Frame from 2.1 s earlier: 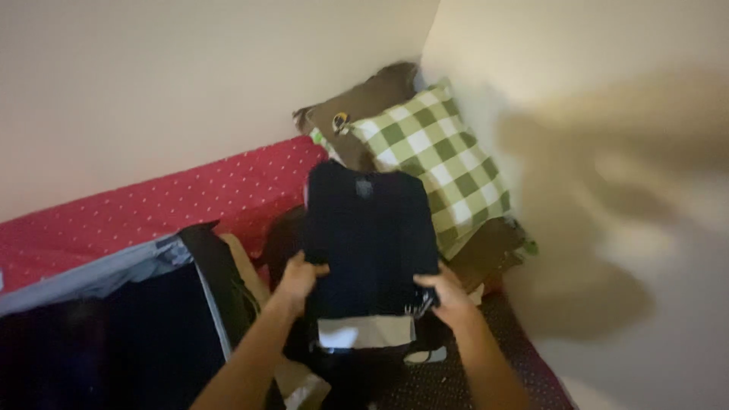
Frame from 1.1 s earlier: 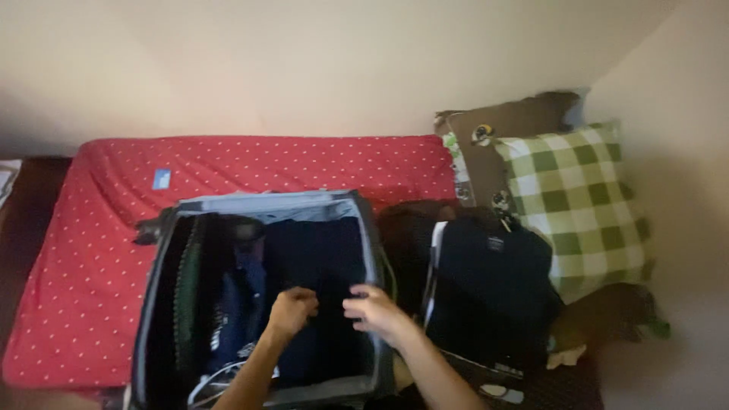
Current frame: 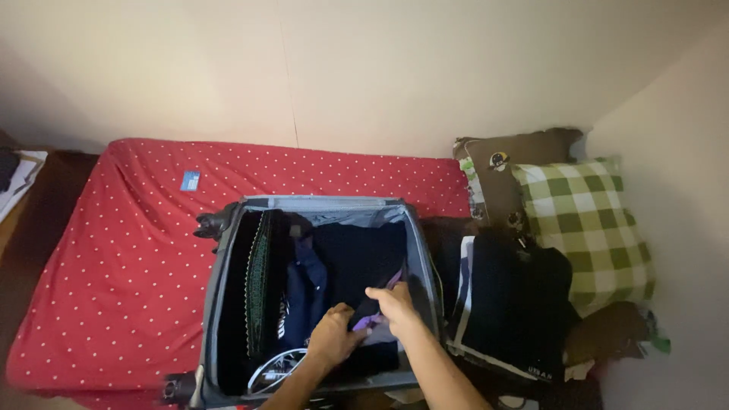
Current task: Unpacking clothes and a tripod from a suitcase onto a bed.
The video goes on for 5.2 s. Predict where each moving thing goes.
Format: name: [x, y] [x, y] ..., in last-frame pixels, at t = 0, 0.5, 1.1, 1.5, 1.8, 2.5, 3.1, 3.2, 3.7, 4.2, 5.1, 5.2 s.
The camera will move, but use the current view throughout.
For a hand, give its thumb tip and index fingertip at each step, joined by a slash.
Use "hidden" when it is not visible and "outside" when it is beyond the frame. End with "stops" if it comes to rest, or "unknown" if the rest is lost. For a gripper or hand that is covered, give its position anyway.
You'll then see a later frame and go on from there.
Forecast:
folded black and purple T-shirts: [359, 279] [353, 272] [413, 235] [552, 261] [621, 279] [537, 292] [545, 305] stops
grey T-shirt with badge: hidden hidden [374, 289] [374, 289] [374, 289] [374, 289] [374, 289] [374, 289] [374, 289] [372, 270] [554, 289] [561, 289]
left hand: [367, 331]/[352, 310] [360, 322]/[353, 306] [350, 239]/[375, 245] [498, 237]/[501, 234] [571, 251]/[569, 233] [480, 336]/[473, 313] [395, 297]/[391, 291] [383, 322]/[383, 309] [371, 329]/[370, 305] [368, 307]/[369, 280] [527, 269]/[524, 267] [534, 268]/[530, 267]
right hand: [368, 289]/[382, 283] [362, 292]/[357, 280] [455, 230]/[443, 208] [617, 271]/[613, 258] [684, 296]/[671, 286] [548, 357]/[558, 351] [461, 300]/[452, 293] [429, 315]/[419, 308] [392, 326]/[392, 340] [369, 281]/[372, 275] [591, 290]/[576, 282] [596, 294]/[585, 290]

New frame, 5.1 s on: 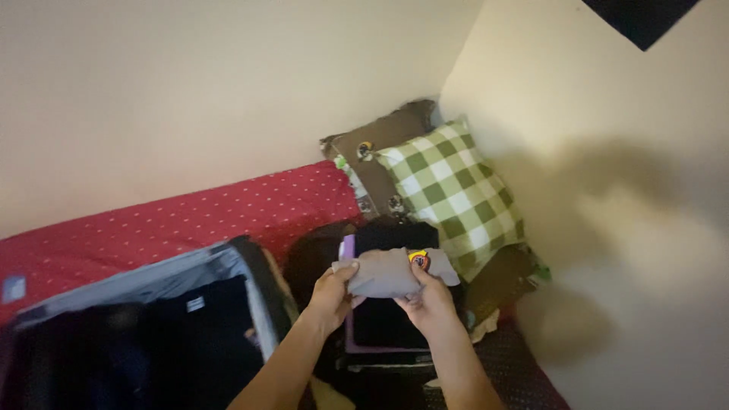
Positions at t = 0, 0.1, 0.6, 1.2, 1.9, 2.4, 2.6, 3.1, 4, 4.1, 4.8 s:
grey T-shirt with badge: [387, 273] [398, 269] [391, 281] [402, 280] [392, 276] [392, 276] [392, 276] [392, 276] hidden hidden hidden
black T-shirt with white neck label: [205, 347] [205, 347] [205, 347] [205, 347] [213, 337] [204, 342] [208, 338] [252, 310] [403, 271] [403, 283] [409, 273]
left hand: [355, 264]/[358, 261] [367, 259]/[368, 257] [365, 300]/[353, 293] [366, 307]/[356, 307] [192, 376]/[181, 352] [196, 378]/[181, 358] [191, 356]/[192, 356] [174, 302]/[230, 307] [375, 274]/[360, 260] [375, 303]/[361, 292] [248, 320]/[251, 314]
right hand: [417, 262]/[408, 258] [428, 263]/[422, 260] [423, 317]/[424, 321] [439, 308]/[457, 307] [238, 362]/[272, 336] [227, 363]/[234, 333] [217, 343]/[212, 318] [251, 276]/[252, 251] [444, 290]/[458, 279] [441, 313]/[452, 296] [279, 326]/[273, 321]

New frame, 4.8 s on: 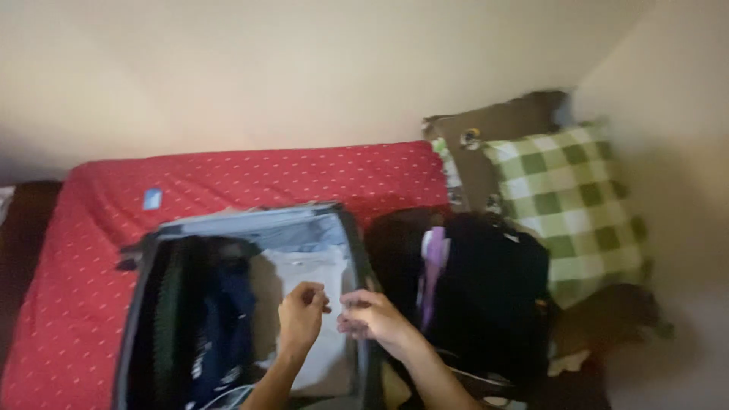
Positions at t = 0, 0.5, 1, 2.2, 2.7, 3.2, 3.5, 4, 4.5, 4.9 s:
folded white T-shirt: [305, 313] [296, 296] [299, 296] [280, 283] [324, 289] [469, 285] [486, 254] [472, 292] [488, 285] [488, 285]
left hand: [320, 293]/[323, 288] [262, 325]/[261, 305] [260, 327]/[260, 308] [274, 300]/[270, 300] [293, 252]/[319, 250] [434, 259]/[439, 262] [437, 264]/[441, 261] [424, 301]/[420, 293] [317, 283]/[316, 276] [204, 336]/[171, 308]
right hand: [346, 309]/[341, 300] [346, 327]/[352, 330] [342, 322]/[347, 325] [283, 282]/[281, 265] [370, 287]/[370, 256] [523, 307]/[517, 282] [526, 305]/[534, 287] [517, 337]/[519, 337] [388, 282]/[385, 271] [274, 317]/[274, 306]

